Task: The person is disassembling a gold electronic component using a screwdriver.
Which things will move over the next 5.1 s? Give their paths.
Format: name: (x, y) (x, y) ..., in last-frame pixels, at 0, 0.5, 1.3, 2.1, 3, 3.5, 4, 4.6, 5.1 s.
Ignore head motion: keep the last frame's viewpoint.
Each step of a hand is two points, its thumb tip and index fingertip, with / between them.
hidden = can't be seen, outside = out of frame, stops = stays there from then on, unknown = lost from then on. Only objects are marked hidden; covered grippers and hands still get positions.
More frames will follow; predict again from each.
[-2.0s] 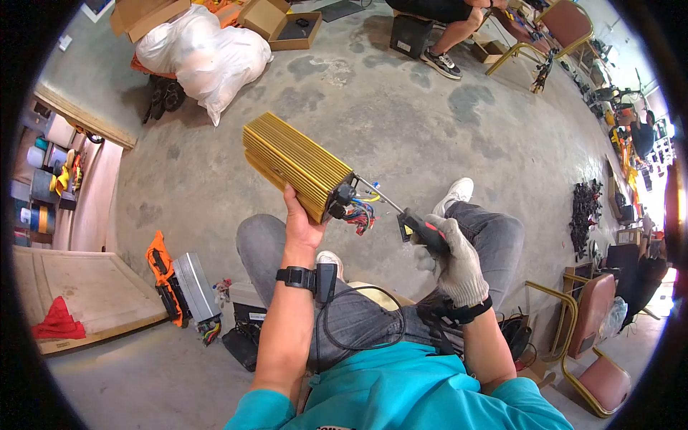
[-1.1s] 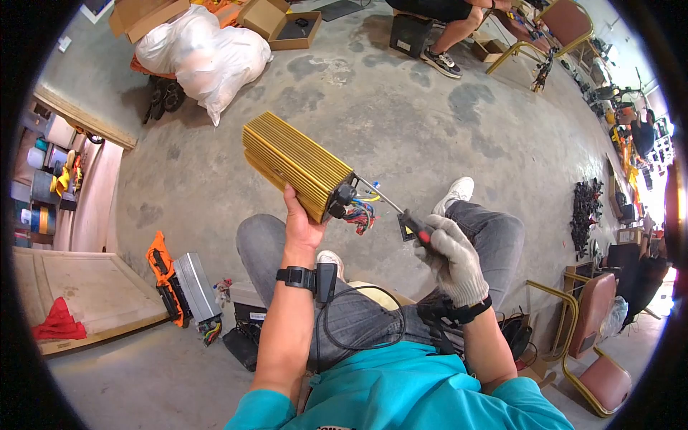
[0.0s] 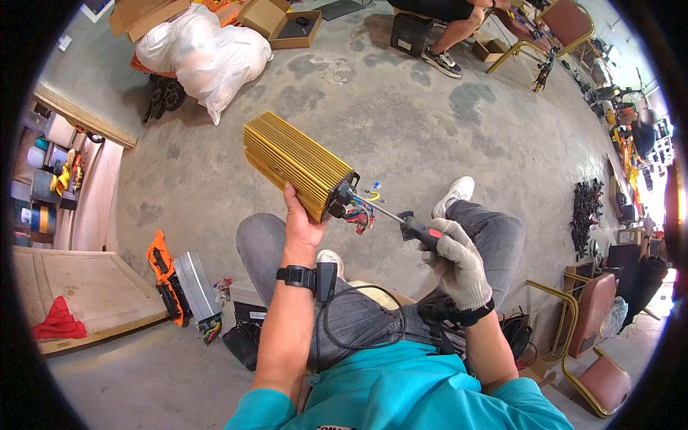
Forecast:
screwdriver with black and red handle: (407, 225) (393, 227) stops
right hand: (443, 239)/(431, 224) (432, 241)/(419, 228) (426, 238)/(410, 234) (428, 239)/(413, 230) (430, 238)/(417, 230) (432, 233)/(419, 224) (426, 243)/(411, 233) (427, 240)/(418, 226) (425, 240)/(413, 232)

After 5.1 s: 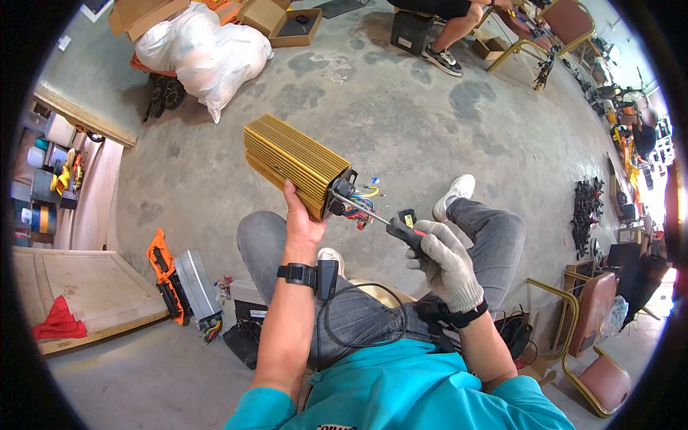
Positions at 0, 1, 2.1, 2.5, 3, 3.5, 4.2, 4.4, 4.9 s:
gold finned controller box with wires: (299, 166) (310, 162) (309, 162) (309, 162) (309, 164) (312, 166) (317, 167) (319, 168) (326, 170)
screwdriver with black and red handle: (392, 227) (408, 206) (363, 194) (362, 196) (410, 188) (418, 192) (395, 190) (393, 191) (399, 186)
left hand: (281, 179)/(312, 168) (292, 178)/(316, 170) (297, 174)/(322, 168) (295, 176)/(316, 171) (295, 178)/(316, 172) (308, 177)/(315, 174) (317, 177)/(323, 174) (312, 176)/(326, 176) (326, 178)/(333, 173)
right hand: (427, 237)/(415, 228) (373, 237)/(376, 228) (351, 212)/(362, 207) (355, 212)/(363, 204) (399, 202)/(404, 203) (404, 210)/(408, 210) (374, 208)/(373, 199) (373, 212)/(371, 201) (377, 202)/(378, 196)

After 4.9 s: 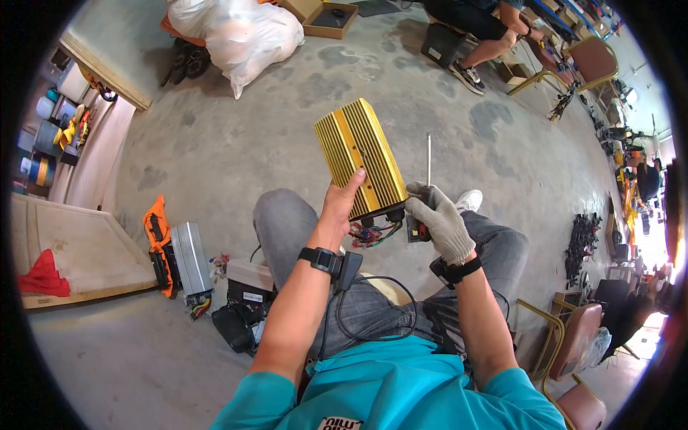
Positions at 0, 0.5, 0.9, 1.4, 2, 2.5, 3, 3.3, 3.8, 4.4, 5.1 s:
gold finned controller box with wires: (360, 160) (398, 188) (400, 195) (401, 195) (381, 182) stops
screwdriver with black and red handle: (429, 187) (427, 205) (432, 212) (435, 209) (451, 205) (444, 216) (440, 217) (438, 217) (435, 215) (433, 216) (427, 212)
left hand: (359, 168)/(363, 165) (392, 202)/(382, 186) (389, 196)/(385, 204) (394, 202)/(396, 193) (381, 184)/(376, 179) stops
right hand: (409, 198)/(406, 194) (410, 203)/(407, 207) (419, 210)/(411, 212) (421, 210)/(416, 209) (462, 228)/(467, 210) (464, 231)/(471, 210) (458, 231)/(467, 210) (453, 230)/(463, 211) (452, 224)/(460, 204) (449, 219)/(457, 213) (440, 231)/(437, 214)

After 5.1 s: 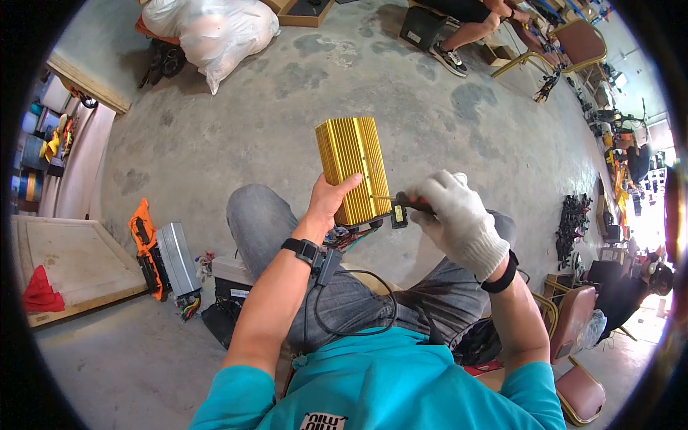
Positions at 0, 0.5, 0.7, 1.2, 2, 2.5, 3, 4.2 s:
right hand: (417, 218)/(412, 201) (415, 205)/(413, 198) (424, 193)/(425, 188) (427, 196)/(428, 185) (419, 207)/(417, 196) (419, 208)/(417, 202) (436, 194)/(432, 185) (436, 197)/(434, 179)

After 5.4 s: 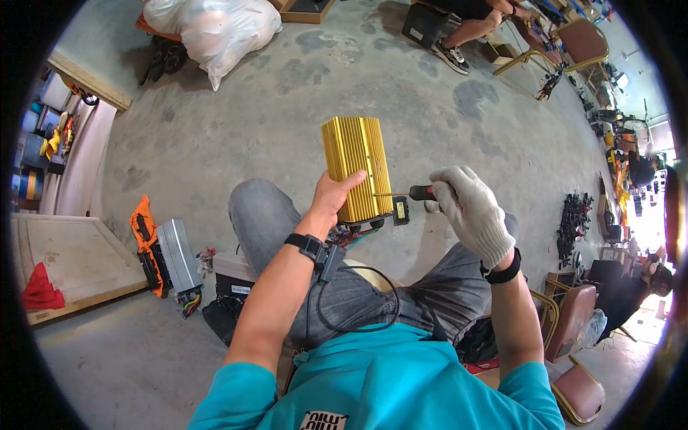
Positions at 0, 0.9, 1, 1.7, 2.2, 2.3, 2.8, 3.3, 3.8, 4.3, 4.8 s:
screwdriver with black and red handle: (415, 192) (413, 193) (416, 193) (416, 193) (415, 193) (415, 192) (418, 194) (423, 186) (437, 182) (431, 190) (432, 181)
right hand: (439, 198)/(439, 185) (434, 203)/(435, 182) (440, 197)/(441, 178) (439, 195)/(441, 178) (437, 201)/(440, 179) (436, 202)/(438, 181) (442, 198)/(443, 177) (444, 198)/(449, 173) (460, 190)/(465, 173) (453, 195)/(461, 182) (457, 190)/(465, 177)

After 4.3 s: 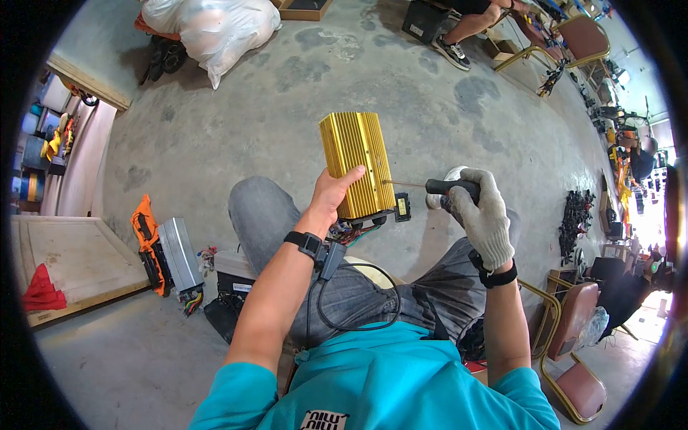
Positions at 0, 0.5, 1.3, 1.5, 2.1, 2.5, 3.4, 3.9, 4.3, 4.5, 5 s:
screwdriver with black and red handle: (431, 186) (433, 177) (420, 159) (420, 159) (418, 158) (420, 160) (417, 159) stops
left hand: (360, 167)/(359, 163) (360, 167)/(360, 163) (364, 170)/(363, 163) (364, 170)/(363, 163) (366, 174)/(361, 164) stops
right hand: (454, 191)/(462, 178) (458, 186)/(466, 172) (442, 159)/(455, 150) (442, 159)/(454, 149) (438, 157)/(453, 151) (442, 157)/(446, 146) (446, 157)/(446, 145) (439, 158)/(445, 148) (440, 154)/(444, 142) (432, 159)/(435, 142) (434, 154)/(437, 143)

